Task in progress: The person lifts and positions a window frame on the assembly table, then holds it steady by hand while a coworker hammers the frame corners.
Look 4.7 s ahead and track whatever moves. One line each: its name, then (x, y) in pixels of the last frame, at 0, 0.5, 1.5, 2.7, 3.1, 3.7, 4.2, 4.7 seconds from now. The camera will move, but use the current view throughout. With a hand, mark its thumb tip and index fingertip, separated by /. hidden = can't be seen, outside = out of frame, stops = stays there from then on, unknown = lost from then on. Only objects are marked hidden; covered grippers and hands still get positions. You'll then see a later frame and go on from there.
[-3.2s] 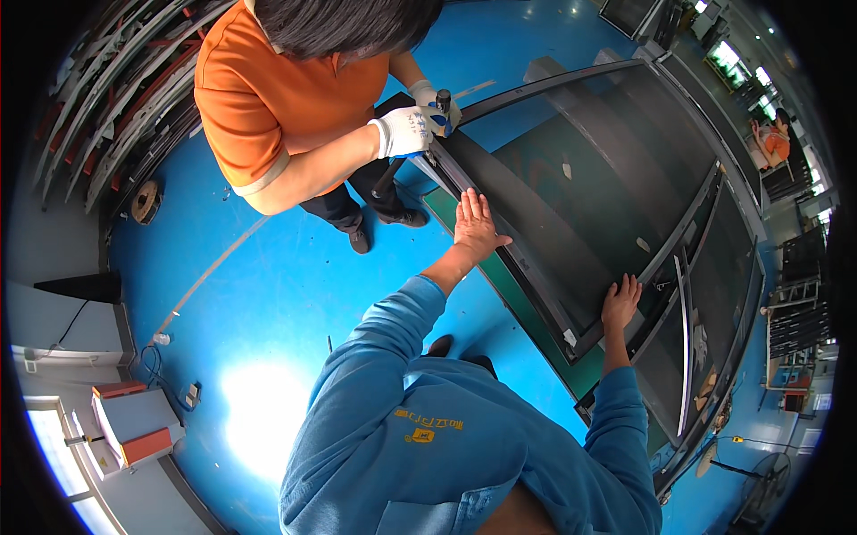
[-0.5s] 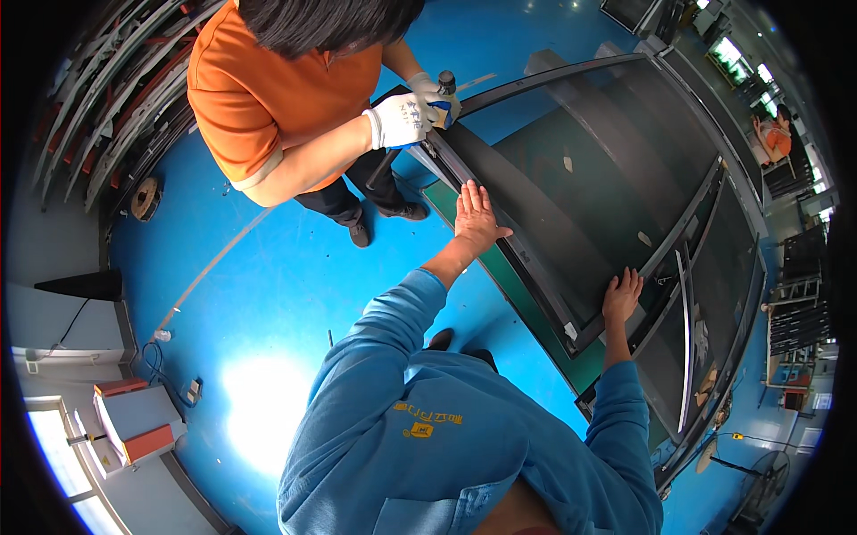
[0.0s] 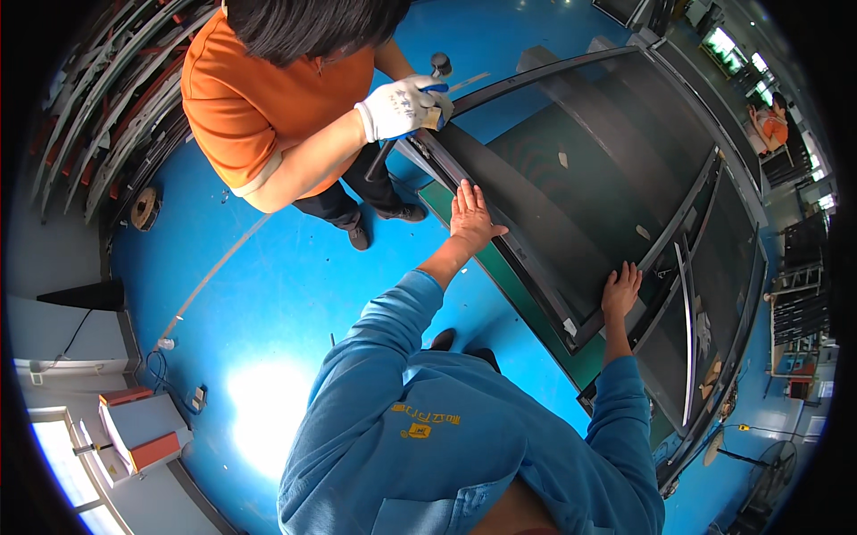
dark-framed mesh window screen: (584, 179) (583, 180) (581, 179) (598, 186) (602, 191) (602, 194) (603, 184) (606, 183)
right hand: (614, 274)/(625, 263) (614, 273)/(625, 263) (613, 273)/(624, 263) (618, 292)/(633, 278) (623, 305)/(636, 295) stops

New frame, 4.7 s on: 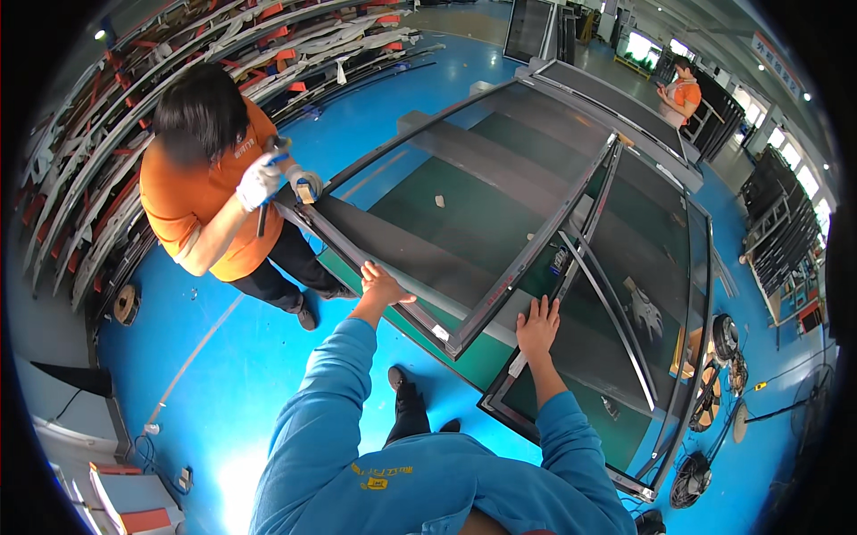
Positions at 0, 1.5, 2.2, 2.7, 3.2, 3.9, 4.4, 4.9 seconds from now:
dark-framed mesh window screen: (465, 203) (455, 208) (465, 207) (503, 183) (492, 189) (496, 204) stops
left hand: (412, 300)/(375, 267) (417, 297)/(380, 267) (410, 296)/(381, 265) (401, 297)/(367, 262) (403, 297)/(368, 265) (551, 469)/(610, 440) unknown

